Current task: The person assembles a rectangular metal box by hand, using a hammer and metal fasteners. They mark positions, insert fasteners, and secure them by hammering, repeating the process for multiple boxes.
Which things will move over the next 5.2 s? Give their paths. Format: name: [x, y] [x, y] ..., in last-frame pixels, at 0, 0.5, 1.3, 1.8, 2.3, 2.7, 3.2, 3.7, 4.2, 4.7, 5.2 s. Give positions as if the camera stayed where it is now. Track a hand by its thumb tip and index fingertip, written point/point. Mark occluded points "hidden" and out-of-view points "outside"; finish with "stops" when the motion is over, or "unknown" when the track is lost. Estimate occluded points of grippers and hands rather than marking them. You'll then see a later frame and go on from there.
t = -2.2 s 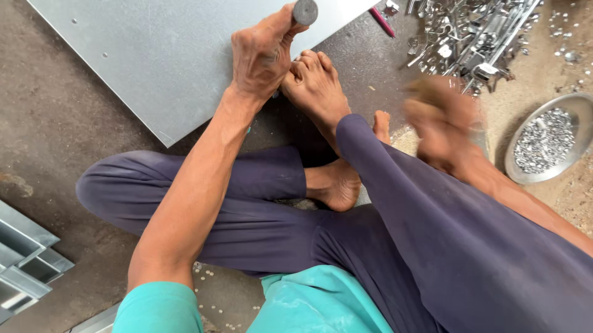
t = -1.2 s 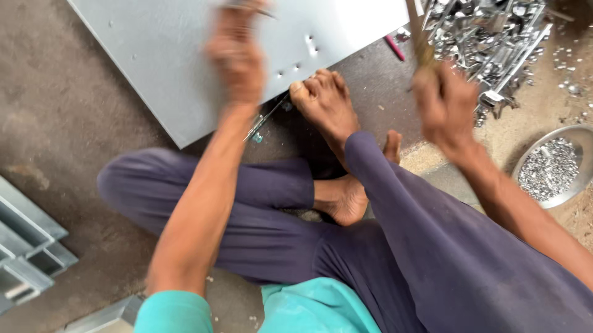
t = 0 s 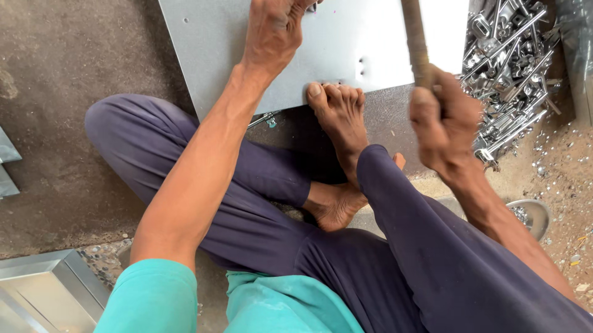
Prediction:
wooden-handled hammer: [416, 42] [539, 75] outside [454, 131] [426, 141] [428, 165] stops
steel hole punch: hidden hidden hidden [298, 0] [311, 178] stops
sliding latch bolt with hasp: [264, 119] [264, 119] [264, 119] [264, 119] [270, 123] [275, 127] [282, 132] [271, 125] [277, 125] [283, 143] [283, 143]
small shiny latch bracket: hidden hidden hidden hidden hidden [254, 103] [261, 141] [271, 134] [283, 126] [297, 117] [331, 87]
left hand: outside/[309, 2] outside outside [308, 20]/[313, 16] [283, 121]/[283, 107] [281, 132]/[251, 87] [266, 143]/[264, 128] [261, 133]/[260, 110] [263, 131]/[257, 107] [298, 133]/[293, 123] [331, 112]/[330, 88]
right hand: [427, 89]/[417, 84] [464, 90]/[447, 74] [442, 85]/[434, 81] [442, 164]/[442, 156] [427, 104]/[431, 87] [461, 92]/[460, 79] [462, 53]/[467, 54] [453, 56]/[449, 48] [435, 49]/[430, 42] [424, 66]/[424, 65] [342, 107]/[342, 99]

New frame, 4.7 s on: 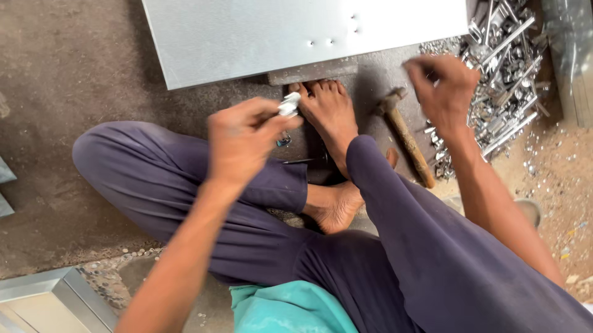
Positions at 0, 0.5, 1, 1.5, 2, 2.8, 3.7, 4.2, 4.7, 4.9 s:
rectangular sheet-metal tray panel: [301, 26] [301, 26] [301, 26] [301, 26] [301, 26] [301, 26] outside outside outside outside
rectangular steel block: [312, 72] [312, 72] [312, 72] [312, 72] [312, 72] [312, 72] hidden hidden [323, 58] [327, 10]
small shiny latch bracket: [289, 105] [324, 74] [328, 88] [331, 96] [315, 45] [322, 42] hidden hidden hidden hidden
left hand: [290, 121]/[285, 112] [323, 98]/[322, 76] [326, 112]/[323, 93] [321, 114]/[323, 97] [303, 34]/[302, 32] [314, 50]/[312, 48] [411, 110]/[392, 71] [328, 23]/[322, 22] outside outside
right hand: [409, 63]/[410, 63] [334, 95]/[334, 87] [336, 104]/[336, 99] [339, 92]/[334, 86] [331, 38]/[334, 32] [335, 49]/[331, 15] outside [377, 22]/[343, 23] [318, 88]/[350, 17] [304, 39]/[339, 10]

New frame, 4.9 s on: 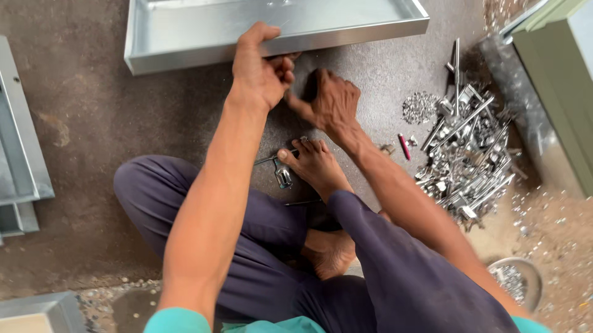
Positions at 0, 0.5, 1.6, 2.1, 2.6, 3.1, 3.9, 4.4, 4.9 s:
rectangular sheet-metal tray panel: [273, 19] [261, 61] [267, 98] [275, 99] [264, 96] [296, 78] [285, 78] [305, 75] [317, 72]
wooden-handled hammer: [389, 151] hidden [353, 120] [414, 152] [336, 128] [399, 65] [397, 108] [428, 154] [358, 129]
rectangular steel block: [306, 81] hidden hidden hidden hidden [314, 101] stops
left hand: [271, 31]/[283, 39] [283, 119]/[284, 122] [281, 115]/[276, 107] [285, 117]/[278, 106] [280, 118]/[272, 106] [303, 95]/[300, 98] [297, 104]/[286, 93] stops
right hand: [291, 100]/[316, 82] [353, 99]/[351, 105] [360, 161]/[357, 166] [290, 152]/[282, 139] [338, 155]/[343, 160] [359, 87]/[381, 84] [374, 145]/[381, 160] [319, 153]/[310, 133] [368, 170]/[372, 172]

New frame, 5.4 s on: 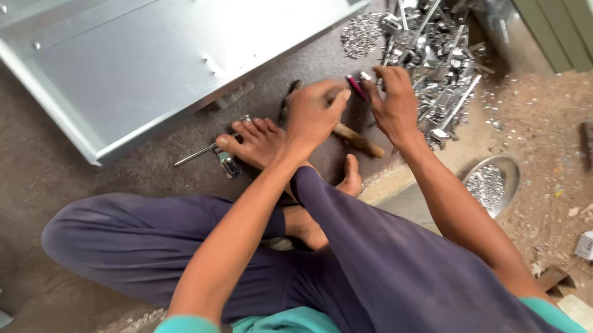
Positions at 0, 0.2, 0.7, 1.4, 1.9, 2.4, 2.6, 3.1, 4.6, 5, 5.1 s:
rectangular sheet-metal tray panel: [158, 51] [158, 51] [158, 51] [158, 51] [158, 51] [158, 51] [158, 51] [158, 51] hidden outside [214, 1]
small shiny bolt guide clip: [365, 77] [364, 86] [306, 99] [303, 101] [302, 100] [301, 90] [295, 86] [291, 97] outside outside hidden
left hand: [336, 102]/[334, 93] [357, 94]/[363, 72] [308, 108]/[301, 91] [308, 108]/[305, 102] [301, 107]/[299, 101] [297, 100]/[295, 92] [294, 100]/[295, 93] [289, 109]/[290, 104] unknown
right hand: [369, 92]/[374, 83] [369, 82]/[372, 76] [361, 67]/[362, 63] [356, 58]/[361, 56] [360, 60]/[357, 57] [334, 72]/[336, 72] [304, 94]/[309, 93] [299, 103]/[303, 96] outside outside [212, 25]/[206, 30]

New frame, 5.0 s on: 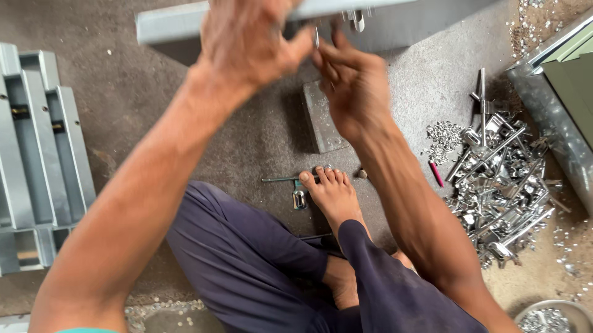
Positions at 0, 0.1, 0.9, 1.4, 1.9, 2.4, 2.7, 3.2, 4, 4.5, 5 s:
rectangular sheet-metal tray panel: [324, 19] [355, 54] [316, 78] [315, 111] [325, 108] [328, 107] [330, 107] [332, 105] [340, 77] [331, 96] [329, 98]
wooden-handled hammer: [363, 175] [363, 175] [363, 175] [363, 175] [393, 209] [345, 161] [352, 149] [510, 249] [418, 209] [376, 190] [386, 177]
right hand: [330, 43]/[333, 34] [354, 69]/[341, 71] [338, 113]/[334, 118] [370, 151]/[386, 141] [410, 229]/[410, 225] [370, 199]/[369, 198] [361, 186]/[370, 194] [378, 196]/[382, 185] [304, 119]/[305, 96] [348, 140]/[345, 129] [404, 210]/[413, 210]

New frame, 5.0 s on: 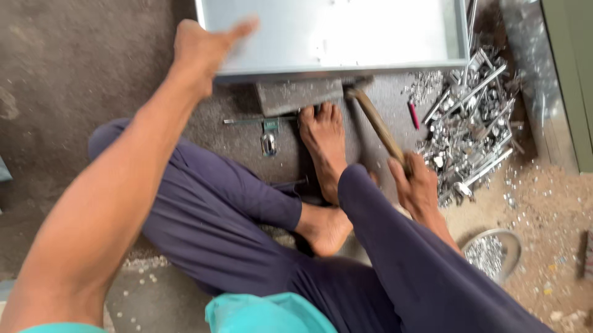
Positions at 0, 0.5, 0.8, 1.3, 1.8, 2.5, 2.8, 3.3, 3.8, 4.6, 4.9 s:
rectangular sheet-metal tray panel: [334, 28] [342, 41] [346, 37] [351, 34] [350, 18] [348, 31] [358, 38] [352, 59] [351, 62] [361, 44] [340, 53]
wooden-handled hammer: [381, 130] [380, 112] [372, 100] [407, 128] [403, 152] hidden hidden hidden hidden hidden hidden
sliding latch bolt with hasp: [269, 128] [269, 128] [269, 128] [269, 128] [269, 128] [269, 128] [269, 128] [269, 128] [269, 128] [248, 138] [218, 87]
small shiny latch bracket: hidden hidden hidden hidden hidden hidden outside [284, 24] [276, 21] outside [268, 12]
small shiny bolt guide clip: hidden hidden hidden hidden hidden hidden [299, 36] [303, 62] [296, 53] [290, 18] [281, 46]
left hand: [250, 35]/[221, 46] [259, 46]/[231, 33] [256, 47]/[233, 31] [258, 47]/[229, 31] [259, 51]/[220, 28] [288, 38]/[256, 45] [277, 153]/[264, 144] [403, 265]/[413, 232] [359, 226]/[369, 197] [275, 135]/[280, 123] [227, 65]/[225, 51]
right hand: [393, 165]/[401, 166] [383, 154]/[373, 161] [375, 141]/[374, 158] [306, 117]/[311, 111] [405, 179]/[405, 186] [369, 163]/[354, 144] [395, 138]/[365, 151] [412, 131]/[351, 171] [405, 146]/[364, 176] [398, 114]/[386, 121] [376, 166]/[365, 173]

